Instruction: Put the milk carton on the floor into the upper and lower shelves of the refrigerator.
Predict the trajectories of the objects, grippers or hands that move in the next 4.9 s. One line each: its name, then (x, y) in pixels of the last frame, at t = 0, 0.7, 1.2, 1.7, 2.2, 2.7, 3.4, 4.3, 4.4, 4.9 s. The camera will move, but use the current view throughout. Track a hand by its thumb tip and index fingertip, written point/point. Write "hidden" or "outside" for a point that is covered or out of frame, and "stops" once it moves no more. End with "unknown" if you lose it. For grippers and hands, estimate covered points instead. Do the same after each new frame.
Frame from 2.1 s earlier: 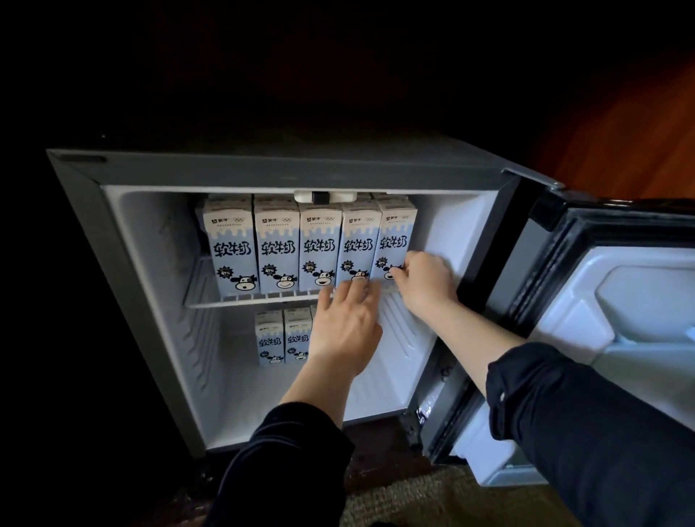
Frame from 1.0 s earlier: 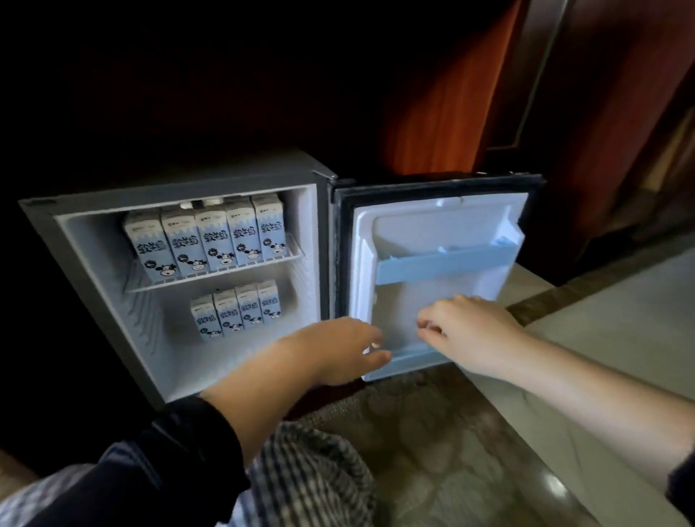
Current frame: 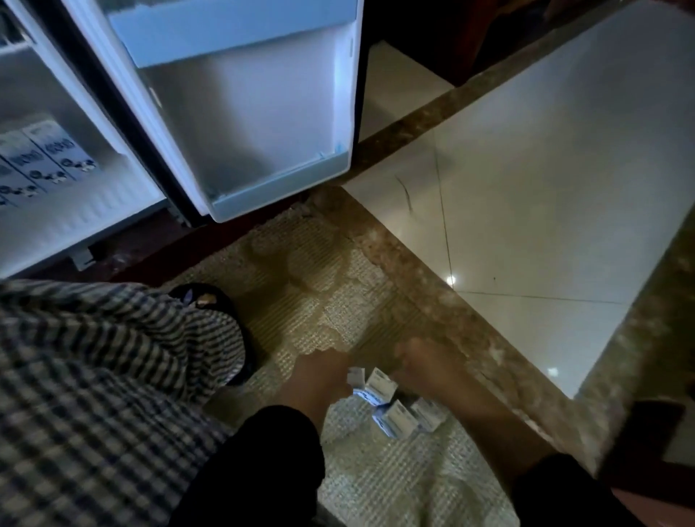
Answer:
blue and white milk carton: (356, 379) (357, 379) (358, 375) (293, 308) outside outside outside outside outside outside
blue and white milk carton: (377, 388) (376, 380) (390, 358) (343, 263) outside outside outside outside (1, 191) (10, 190)
left hand: (351, 385)/(349, 356) (348, 380)/(346, 365) (359, 354)/(354, 341) (301, 280)/(289, 271) outside outside outside outside outside outside
right hand: (390, 371)/(398, 368) (360, 431)/(382, 405) (384, 352)/(394, 350) (338, 246)/(353, 248) outside/(22, 50) outside outside outside outside/(3, 182) (11, 196)/(27, 198)

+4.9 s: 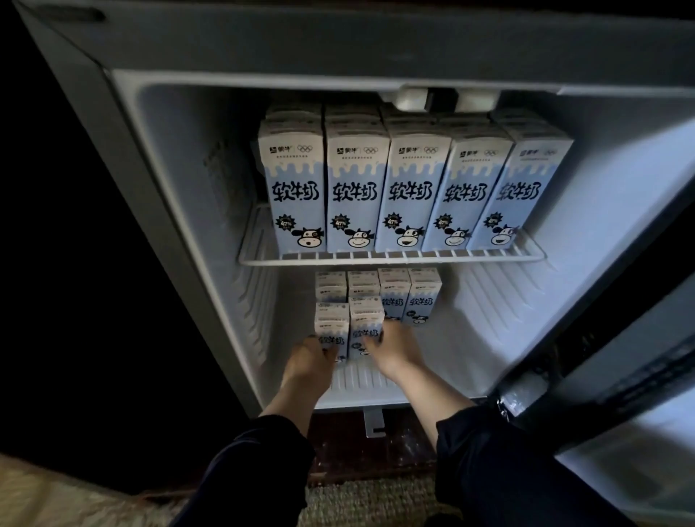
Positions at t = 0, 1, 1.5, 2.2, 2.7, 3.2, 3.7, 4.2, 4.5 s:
blue and white milk carton: (332, 332) (331, 318) stops
left hand: (333, 344)/(321, 343) (357, 346)/(344, 354) (669, 420)/(542, 404) unknown
right hand: (362, 334)/(367, 336) (386, 319)/(392, 311) outside unknown

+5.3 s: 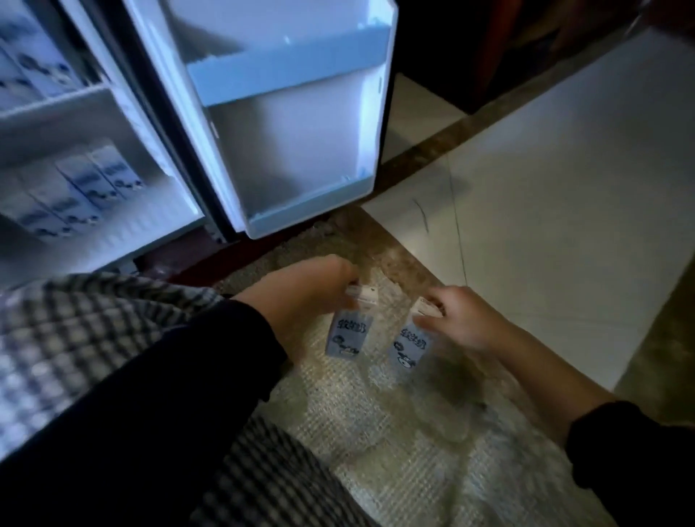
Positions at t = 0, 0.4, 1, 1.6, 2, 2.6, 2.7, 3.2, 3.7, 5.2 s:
blue and white milk carton: (351, 324) (219, 208) (19, 207) (68, 212) (94, 207) (95, 199) (99, 199) (106, 198) (94, 190) (87, 187)
blue and white milk carton: (416, 334) (318, 214) (48, 148) (101, 194) (117, 195) (121, 190) (118, 189) (120, 186) (118, 177) (101, 172)
left hand: (358, 298)/(353, 289) (220, 166)/(220, 145) (0, 165)/outside (52, 186)/(46, 178) (77, 195)/(73, 188) (87, 192)/(66, 190) (95, 194)/(77, 200) (101, 200)/(109, 206) (95, 208)/(92, 209) outside
right hand: (410, 316)/(415, 310) (313, 196)/(322, 182) (26, 132)/(48, 116) (97, 184)/(95, 174) (125, 185)/(111, 181) (114, 204)/(112, 163) (107, 200)/(113, 166) (116, 196)/(128, 168) (115, 189)/(134, 176) (26, 98)/(38, 96)

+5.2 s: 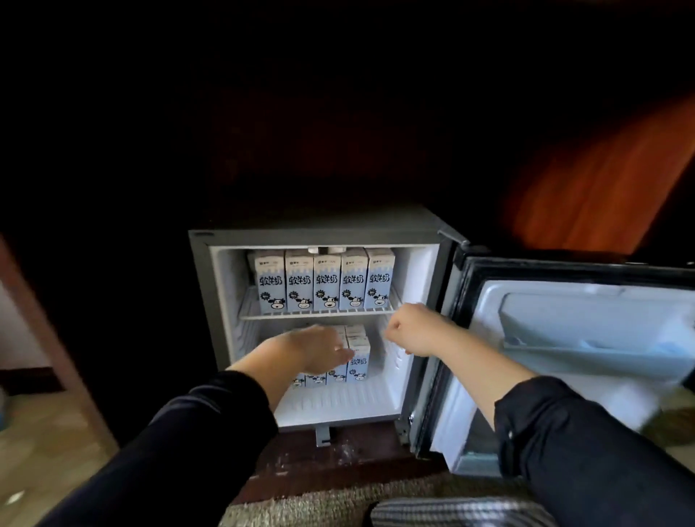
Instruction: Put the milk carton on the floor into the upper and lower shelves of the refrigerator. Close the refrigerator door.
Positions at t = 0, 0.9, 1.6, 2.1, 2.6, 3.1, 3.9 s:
mini refrigerator door: (581, 364) (581, 364) (591, 359) (633, 421) (616, 510) (368, 520) (327, 329)
left hand: (353, 349)/(335, 358) (543, 289)/(510, 280) (574, 289)/(552, 248) (579, 306)/(564, 264) (512, 329)/(489, 288) (347, 344)/(321, 334) (271, 276)/(269, 248)
right hand: (385, 332)/(405, 342) (597, 274)/(606, 289) (586, 297)/(610, 290) (635, 303)/(622, 290) (597, 344)/(588, 351) (380, 310)/(442, 349) (303, 243)/(306, 251)

